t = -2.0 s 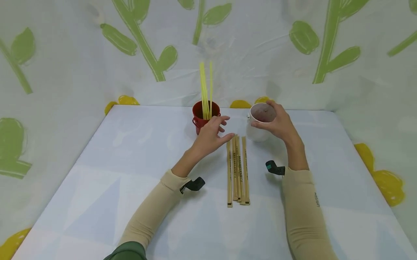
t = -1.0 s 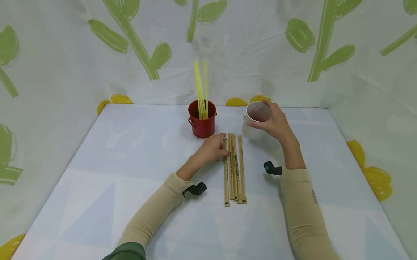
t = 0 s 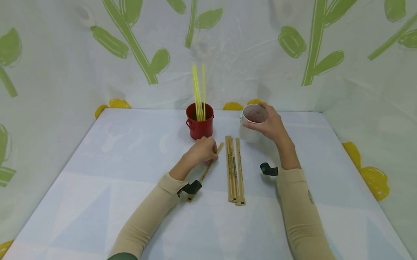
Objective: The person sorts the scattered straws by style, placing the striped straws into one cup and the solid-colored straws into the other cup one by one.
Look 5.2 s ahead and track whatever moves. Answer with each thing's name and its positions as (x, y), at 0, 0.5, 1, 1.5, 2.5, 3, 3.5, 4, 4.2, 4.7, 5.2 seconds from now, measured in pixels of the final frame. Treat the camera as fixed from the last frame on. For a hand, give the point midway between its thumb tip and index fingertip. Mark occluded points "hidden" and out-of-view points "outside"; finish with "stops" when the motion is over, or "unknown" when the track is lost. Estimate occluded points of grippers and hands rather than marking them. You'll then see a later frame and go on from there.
brown paper-wrapped straw: (207, 171) (206, 169) (211, 157) (225, 139) (249, 88) (253, 88) (253, 100) (254, 103) stops
left hand: (216, 158) (216, 155) (220, 142) (229, 122) (249, 73) (254, 71) (254, 86) (254, 93) (252, 95) (245, 101) (242, 112)

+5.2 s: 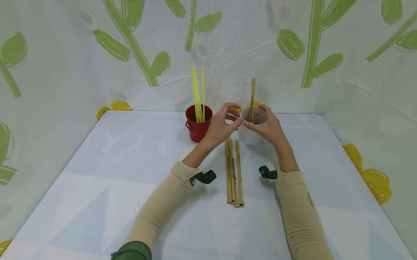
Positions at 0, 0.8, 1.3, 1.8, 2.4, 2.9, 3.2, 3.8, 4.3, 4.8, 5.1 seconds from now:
brown paper-wrapped straw: (228, 170) (228, 170) (228, 170) (228, 170) (225, 170) (223, 171) (217, 171) (216, 170) (215, 162) (220, 150) (221, 147)
left hand: (241, 113) (230, 137) (228, 146) (227, 150) (224, 151) (224, 157) (222, 157) (223, 153) (222, 143) (223, 132) (225, 130)

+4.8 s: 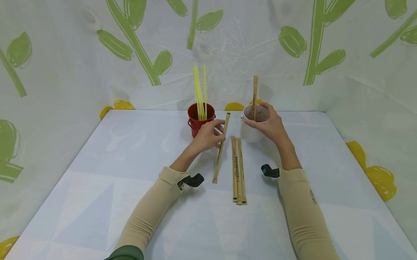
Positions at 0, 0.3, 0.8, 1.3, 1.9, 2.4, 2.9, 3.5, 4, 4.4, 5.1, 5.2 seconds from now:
brown paper-wrapped straw: (222, 148) (223, 145) (228, 137) (237, 120) (240, 93) (247, 81) (245, 87) (251, 96) (253, 100) (252, 101) stops
left hand: (225, 130) (227, 127) (230, 121) (237, 106) (239, 80) (244, 67) (243, 74) (250, 87) (253, 94) (251, 96) (247, 97) (245, 98)

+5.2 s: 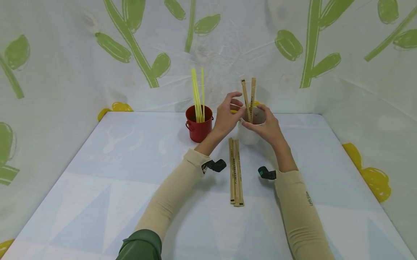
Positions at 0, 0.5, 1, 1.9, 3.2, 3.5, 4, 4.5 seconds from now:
left hand: (242, 100) (239, 106) (235, 115) (231, 127) (235, 147) (235, 150) (234, 151) (226, 159)

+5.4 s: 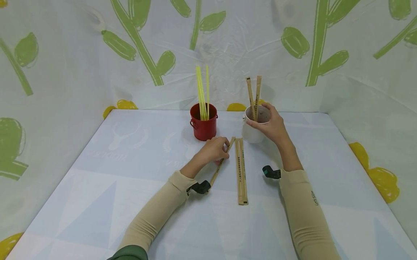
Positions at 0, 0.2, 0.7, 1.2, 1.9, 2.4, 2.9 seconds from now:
brown paper-wrapped straw: (220, 166) (219, 165) (220, 165) (225, 158) (230, 145) (231, 132) (232, 118)
left hand: (228, 152) (228, 152) (229, 149) (232, 142) (233, 130) (230, 120) (230, 108)

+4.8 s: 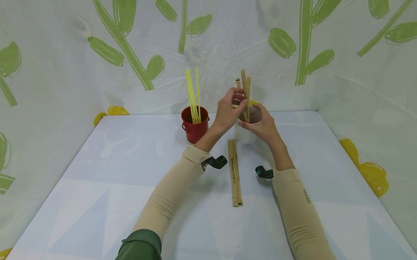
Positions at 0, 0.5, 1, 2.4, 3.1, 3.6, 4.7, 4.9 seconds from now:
left hand: (245, 96) (245, 99) (241, 98) (232, 141) (234, 147) (234, 148) (231, 152) (229, 156)

